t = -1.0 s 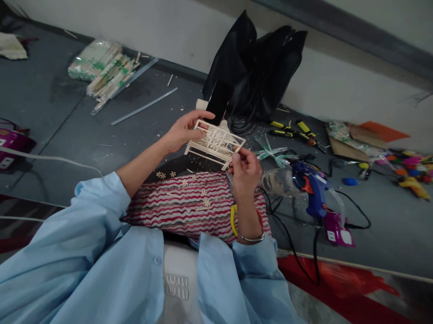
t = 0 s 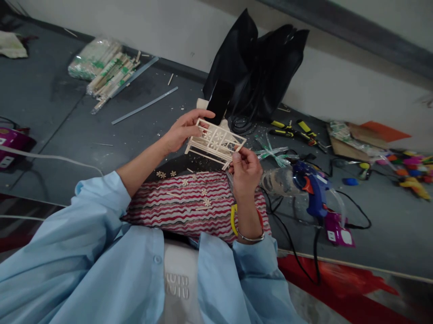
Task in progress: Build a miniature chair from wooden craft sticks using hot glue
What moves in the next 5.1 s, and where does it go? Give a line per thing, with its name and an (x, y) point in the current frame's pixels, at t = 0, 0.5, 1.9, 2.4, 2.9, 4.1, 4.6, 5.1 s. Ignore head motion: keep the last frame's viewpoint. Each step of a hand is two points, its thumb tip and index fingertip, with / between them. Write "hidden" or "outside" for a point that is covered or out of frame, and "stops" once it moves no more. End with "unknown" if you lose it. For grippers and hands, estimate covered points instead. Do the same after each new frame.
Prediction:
left hand: (202, 135)/(213, 116) (210, 137)/(213, 116) (211, 138)/(214, 116) (209, 136)/(214, 116) (207, 111)/(212, 116) (202, 146)/(180, 166) (190, 159)/(194, 156) (190, 157)/(191, 156)
right hand: (234, 151)/(233, 147) (234, 151)/(233, 147) (234, 152)/(233, 148) (234, 152)/(233, 147) (234, 153)/(233, 150) (244, 193)/(240, 184) (241, 180)/(236, 180) (231, 176)/(230, 178)

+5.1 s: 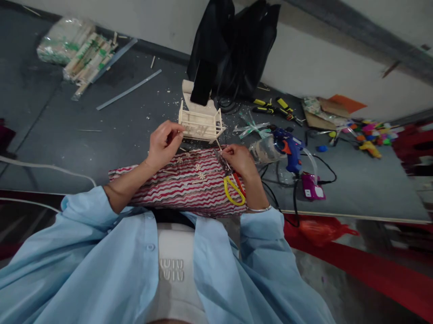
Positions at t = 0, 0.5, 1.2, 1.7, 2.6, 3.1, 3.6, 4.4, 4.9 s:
long thin wooden stick: (204, 149) (226, 138) (225, 139) (226, 138) (224, 145) (222, 150) (224, 151) hidden hidden
short wooden stick: (153, 62) (153, 62) (153, 62) (153, 62) (153, 62) (156, 57) (160, 52) (194, 144) (198, 126)
left hand: (183, 132)/(184, 133) (180, 128)/(180, 129) (181, 145)/(185, 144) (186, 142)/(188, 144) (161, 33)/(167, 84) (153, 56)/(153, 51) (163, 56)/(159, 53) (203, 146)/(199, 147) (181, 133)/(186, 120)
right hand: (223, 153)/(222, 155) (229, 148)/(227, 149) (231, 147)/(228, 142) (233, 149)/(229, 149) (230, 152)/(224, 153) (227, 158)/(223, 158) (230, 155)/(227, 155) (210, 150)/(204, 150) (214, 134)/(210, 133)

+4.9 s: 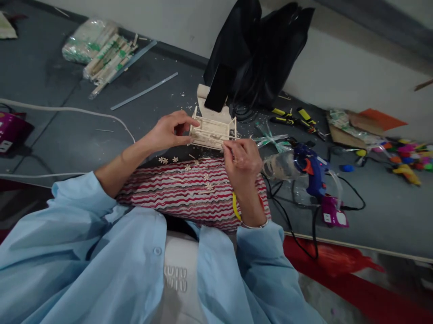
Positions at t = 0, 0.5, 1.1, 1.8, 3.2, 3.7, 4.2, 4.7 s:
scissors with yellow and red handles: (237, 196) (237, 196) (237, 196) (237, 196) (256, 206) (220, 186) (216, 179) (215, 177)
long thin wooden stick: hidden hidden hidden (227, 150) (243, 174) (228, 165) stops
left hand: (190, 140)/(197, 128) (195, 138)/(199, 129) (197, 135)/(199, 132) stops
right hand: (225, 145)/(221, 143) (221, 143)/(218, 141) (219, 143)/(216, 139) (220, 141)/(219, 141) (249, 216)/(255, 190) (217, 188)/(212, 183) (211, 178)/(208, 174) (209, 176)/(206, 173)

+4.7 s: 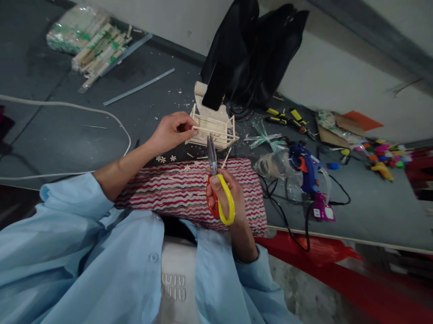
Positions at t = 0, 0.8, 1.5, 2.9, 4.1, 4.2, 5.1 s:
scissors with yellow and red handles: (215, 176) (218, 185) (223, 206) (228, 209) (249, 201) (240, 212) (219, 211)
short wooden stick: (207, 130) (212, 147) (217, 163) (227, 187) (217, 180) (219, 182) (216, 190)
left hand: (196, 132)/(195, 131) (198, 138)/(198, 117) (211, 165)/(211, 166) (227, 186)/(219, 196) (222, 179)/(215, 183) (224, 182)/(219, 185) (224, 190)/(213, 191)
right hand: (210, 175)/(206, 172) (206, 187)/(208, 179) (213, 212)/(214, 199) (221, 216)/(218, 203) (234, 204)/(242, 186) (223, 215)/(230, 192) (209, 215)/(216, 192)

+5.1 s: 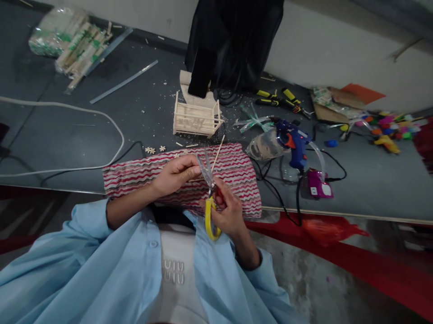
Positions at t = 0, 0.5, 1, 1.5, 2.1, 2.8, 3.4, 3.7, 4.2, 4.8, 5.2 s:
scissors with yellow and red handles: (210, 193) (212, 191) (210, 192) (220, 194) (213, 194) (216, 191) (226, 181) (223, 180) (214, 188) (209, 189) (208, 189)
short wooden stick: (202, 171) (201, 172) (200, 173) (202, 171) (199, 175) (201, 175) (202, 179) (203, 175) (197, 164) (191, 165) (190, 165)
left hand: (207, 169)/(200, 174) (204, 172)/(200, 177) (204, 172)/(203, 177) (204, 169)/(204, 177) (200, 174)/(201, 182) (201, 173)/(199, 177) (205, 179)/(206, 174) (205, 173)/(207, 173) (200, 169)/(201, 164) (195, 167)/(195, 170) (190, 166)/(193, 171)
right hand: (202, 199)/(206, 176) (209, 199)/(206, 174) (207, 198)/(205, 175) (213, 196)/(213, 178) (209, 198)/(206, 177) (210, 192)/(209, 181) (206, 180)/(216, 173) (203, 177)/(212, 170) (202, 191)/(206, 175) stops

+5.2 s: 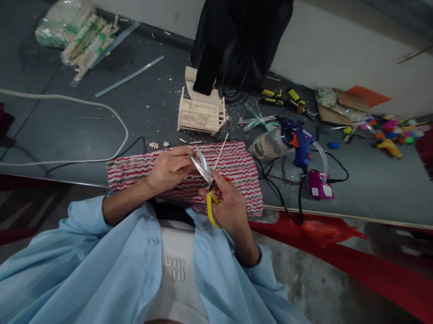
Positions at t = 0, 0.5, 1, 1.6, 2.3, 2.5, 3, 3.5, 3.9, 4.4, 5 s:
scissors with yellow and red handles: (211, 186) (214, 185) (240, 176) (234, 172) stops
short wooden stick: (195, 161) (199, 163) (202, 155) (205, 146) (203, 117) (205, 114) (211, 99) (197, 95) stops
left hand: (194, 162)/(198, 168) (200, 167)/(201, 167) (192, 154)/(201, 156) (203, 153)/(205, 147) (189, 120)/(197, 108) (191, 119)/(199, 114) (199, 102)/(207, 99) (197, 74)/(205, 98) (200, 90)/(205, 98) (197, 98)/(205, 98) (198, 98)/(205, 97)
right hand: (203, 189)/(208, 170) (206, 186)/(210, 173) (233, 177)/(239, 167) (210, 150)/(205, 147) (208, 118)/(204, 117) (211, 116)/(209, 116) (218, 104)/(214, 104) (204, 101)/(201, 103) (200, 102)/(198, 105) (211, 103)/(208, 99) (203, 103)/(200, 104)

